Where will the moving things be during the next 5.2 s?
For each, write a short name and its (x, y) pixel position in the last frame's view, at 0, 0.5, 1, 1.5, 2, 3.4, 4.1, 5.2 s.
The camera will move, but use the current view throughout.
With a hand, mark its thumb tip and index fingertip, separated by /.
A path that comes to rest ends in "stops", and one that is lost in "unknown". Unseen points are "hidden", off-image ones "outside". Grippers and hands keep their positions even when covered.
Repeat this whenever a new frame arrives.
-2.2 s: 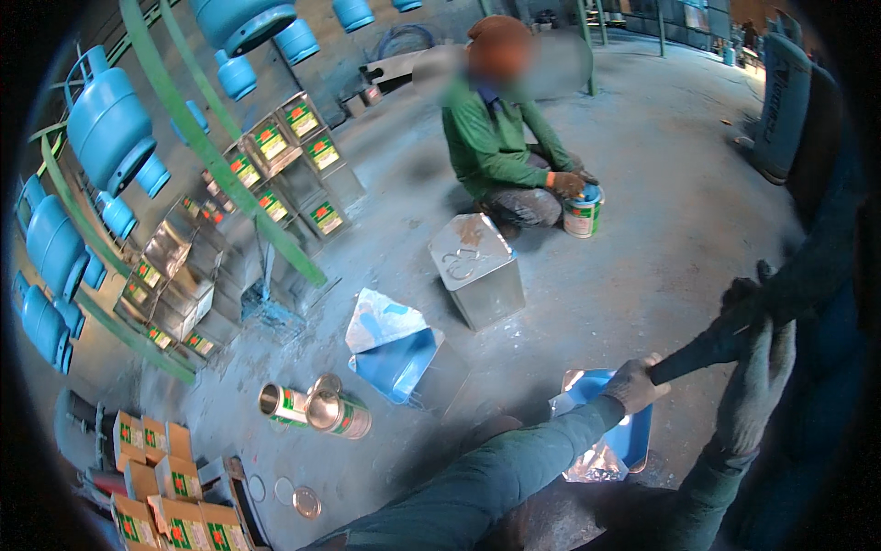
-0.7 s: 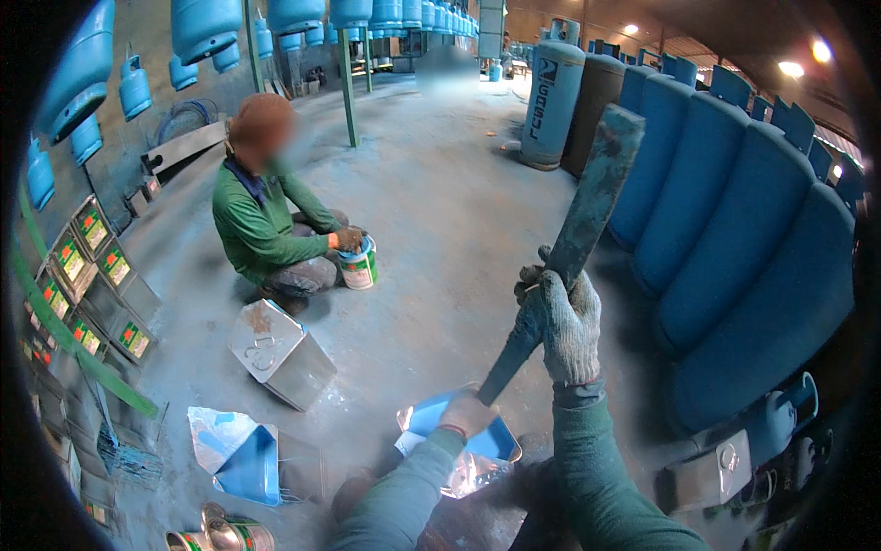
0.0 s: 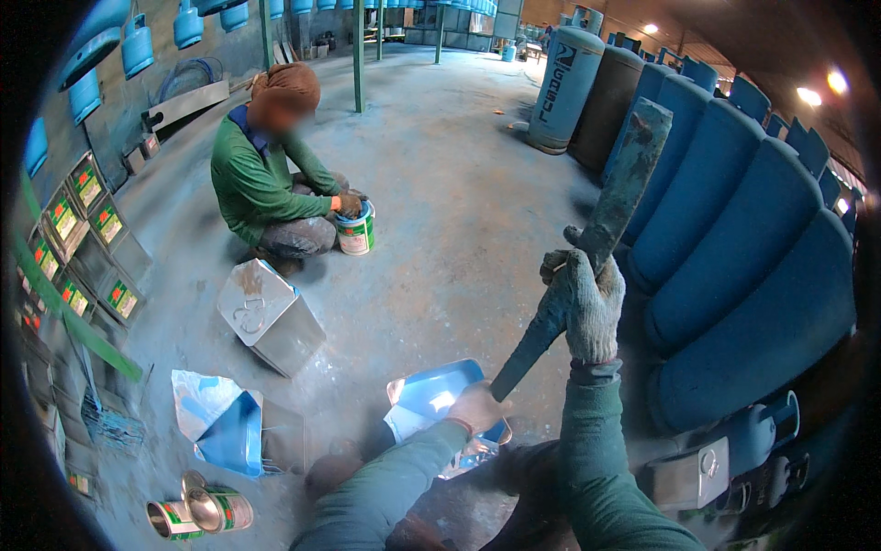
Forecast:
long flat paint-stained stirring stick: (555, 306) (562, 313) (560, 306) (568, 325) (569, 308) (562, 309) (539, 305) (561, 295)
left hand: (509, 405)/(497, 394) (503, 357)/(496, 349) (506, 399)/(496, 386) (514, 370)/(508, 363) (489, 384)/(484, 376) (503, 401)/(500, 395) (516, 392)/(508, 388) (492, 370)/(485, 364)
right hand: (575, 249)/(567, 236) (562, 302)/(553, 259) (579, 252)/(571, 234) (579, 290)/(569, 256) (596, 261)/(582, 239) (592, 235)/(574, 227) (545, 253)/(540, 230) (585, 259)/(574, 235)

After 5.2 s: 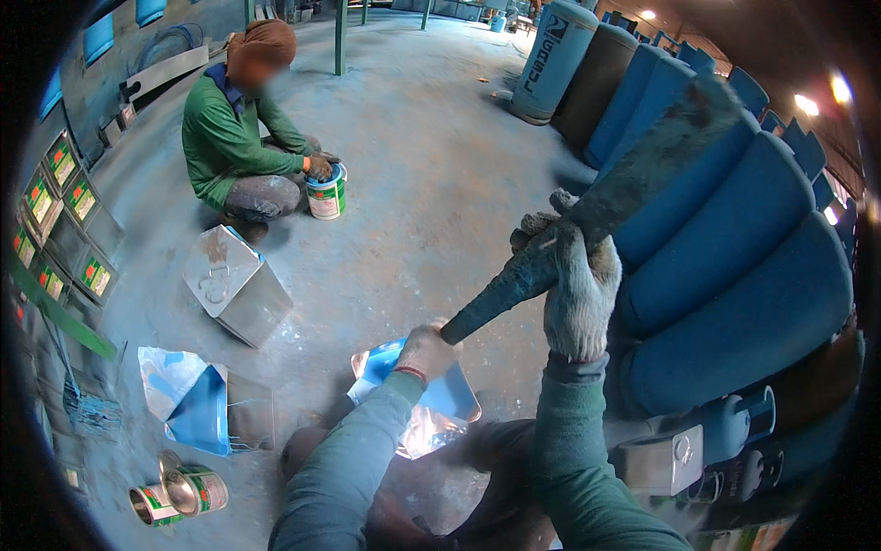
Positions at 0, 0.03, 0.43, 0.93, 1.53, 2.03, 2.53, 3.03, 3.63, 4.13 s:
long flat paint-stained stirring stick: (537, 267) (539, 269) (537, 301) (532, 282) (538, 296) (516, 290) (529, 266) (519, 279) (512, 292) (536, 270)
left hand: (461, 344)/(454, 336) (460, 338)/(454, 331) (489, 368)/(484, 359) (443, 355)/(440, 344) (479, 352)/(473, 345) (487, 357)/(476, 348) (462, 344)/(452, 335) (485, 369)/(472, 360) (485, 343)/(477, 332) (461, 341)/(454, 333)
right hand: (565, 228)/(554, 202) (567, 235)/(556, 204) (545, 275)/(532, 236) (584, 232)/(544, 218) (567, 242)/(543, 227) (533, 243)/(519, 219) (553, 240)/(541, 205) (542, 213)/(532, 196) (518, 260)/(517, 215) (570, 231)/(554, 202)

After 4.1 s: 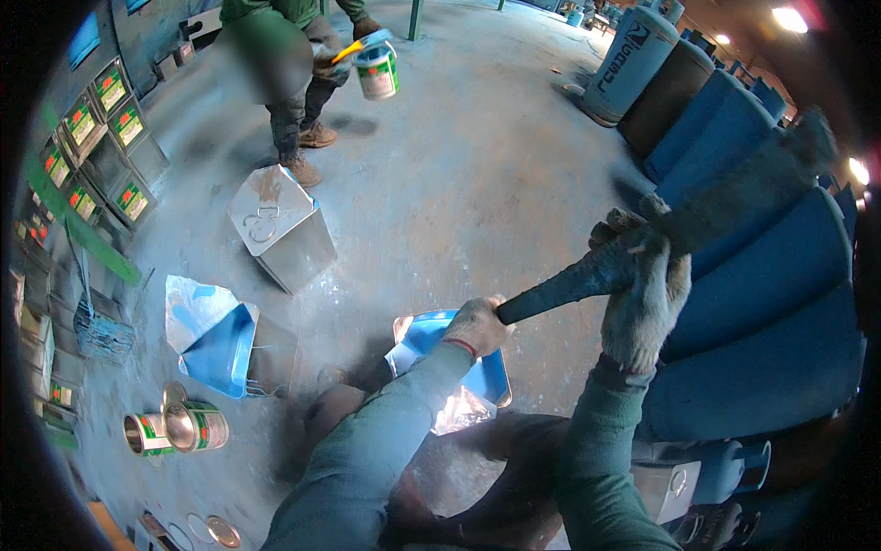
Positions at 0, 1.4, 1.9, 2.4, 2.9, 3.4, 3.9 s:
long flat paint-stained stirring stick: (606, 269) (595, 262) (594, 274) (603, 262) (612, 269) (612, 291) (602, 266)
left hand: (510, 324)/(503, 315) (506, 350)/(500, 338) (530, 338)/(525, 325) (506, 322)/(500, 313) (519, 365)/(513, 354) (531, 327)/(523, 316) (503, 351)/(496, 339)
right hand: (661, 237)/(647, 206) (639, 220)/(624, 207) (630, 239)/(623, 207) (644, 237)/(629, 212) (649, 218)/(636, 205) (654, 265)/(642, 227) (648, 218)/(627, 205)

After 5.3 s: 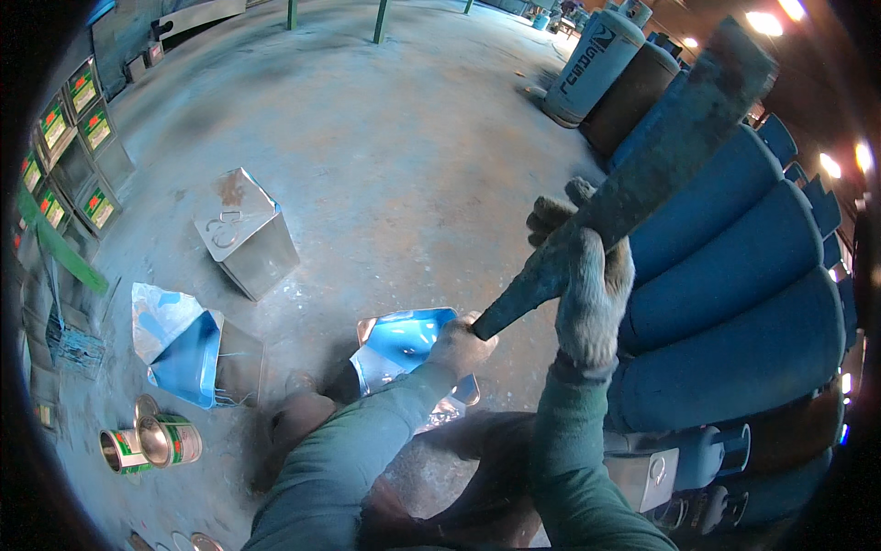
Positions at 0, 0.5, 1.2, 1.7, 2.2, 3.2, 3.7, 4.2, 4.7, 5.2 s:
long flat paint-stained stirring stick: (551, 267) (551, 257) (562, 259) (586, 284) (584, 266) (593, 281) (561, 266) (581, 290) (565, 267) (564, 285)
left hand: (494, 337)/(487, 328) (463, 324)/(458, 313) (469, 347)/(463, 338) (504, 347)/(495, 338) (473, 332)/(468, 322) (485, 326)/(479, 313) (481, 360)/(473, 347) (499, 329)/(490, 316) (476, 353)/(467, 340) (502, 343)/(493, 329)
right hand: (579, 230)/(579, 192) (593, 230)/(577, 199) (608, 213)/(587, 199) (633, 235)/(611, 216) (640, 230)/(611, 206) (650, 254)/(629, 214) (607, 209)/(591, 192) (629, 256)/(622, 213) (613, 216)/(599, 197) (604, 245)/(599, 206)

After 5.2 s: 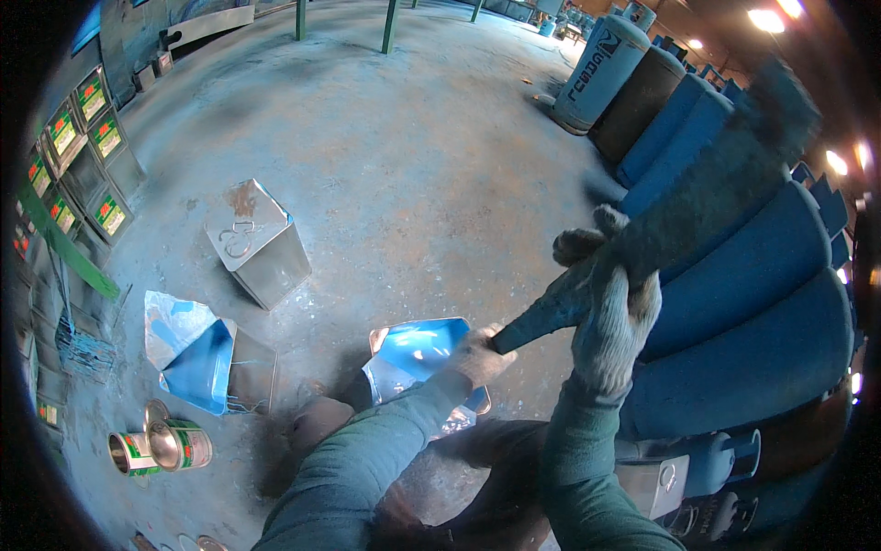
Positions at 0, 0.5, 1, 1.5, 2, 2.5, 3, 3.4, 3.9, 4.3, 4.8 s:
long flat paint-stained stirring stick: (573, 295) (577, 277) (578, 289) (585, 289) (572, 278) (577, 301) (574, 277) (577, 303) (569, 275) (582, 294) (572, 270)
left hand: (512, 353)/(504, 338) (487, 345)/(479, 335) (509, 373)/(496, 361) (501, 334)/(491, 319) (493, 369)/(485, 356) (508, 340)/(501, 325) (485, 360)/(478, 347) (510, 345)/(503, 332) (482, 356)/(476, 341) (512, 342)/(506, 326) (486, 358)/(478, 342)
right hand: (610, 256)/(606, 217) (630, 236)/(615, 208) (623, 234)/(614, 211) (636, 265)/(623, 222) (617, 225)/(604, 204) (614, 271)/(614, 226) (624, 231)/(616, 205) (619, 271)/(624, 224) (616, 226)/(610, 199) (626, 266)/(633, 221) (613, 228)/(604, 206)

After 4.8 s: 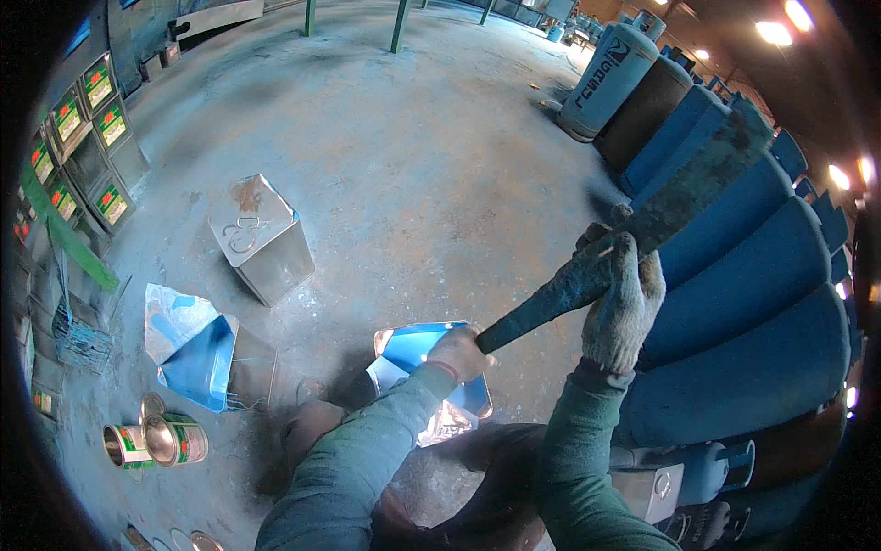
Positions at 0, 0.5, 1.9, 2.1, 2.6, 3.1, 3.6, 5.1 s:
long flat paint-stained stirring stick: (581, 278) (595, 292) (586, 285) (586, 299) (586, 273) (581, 302) (582, 279) (597, 291)
left hand: (490, 362)/(483, 347) (520, 358)/(512, 343) (493, 342)/(486, 326) (506, 343)/(500, 325) (494, 366)/(481, 351) (514, 354)/(507, 341) (484, 349)/(475, 333) (513, 377)/(499, 362)
right hand: (626, 239)/(617, 218) (631, 258)/(634, 225) (639, 266)/(624, 236) (625, 287)/(615, 251) (633, 235)/(618, 218) (618, 284)/(617, 244) (633, 246)/(622, 226) (642, 242)/(629, 227)

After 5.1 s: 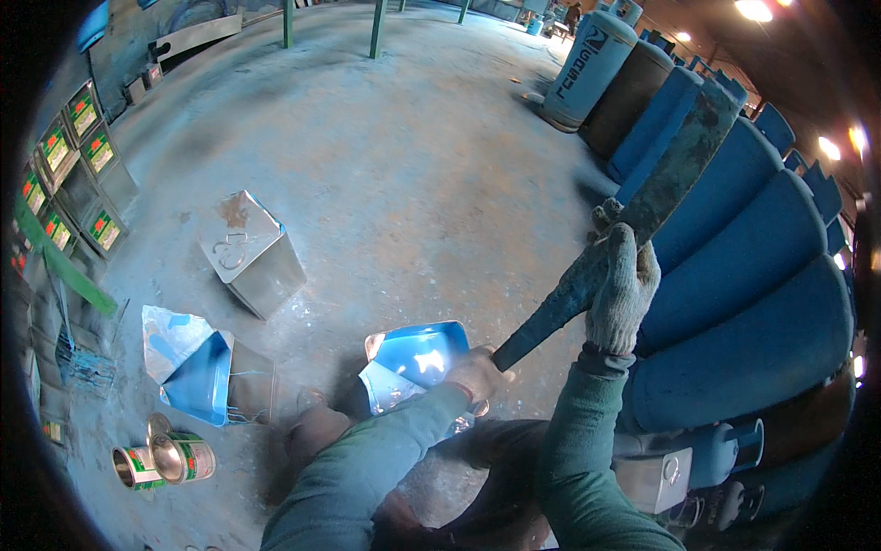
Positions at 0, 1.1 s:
long flat paint-stained stirring stick: (582, 281) (566, 271)
left hand: (506, 373)/(492, 359) (486, 367)/(471, 354)

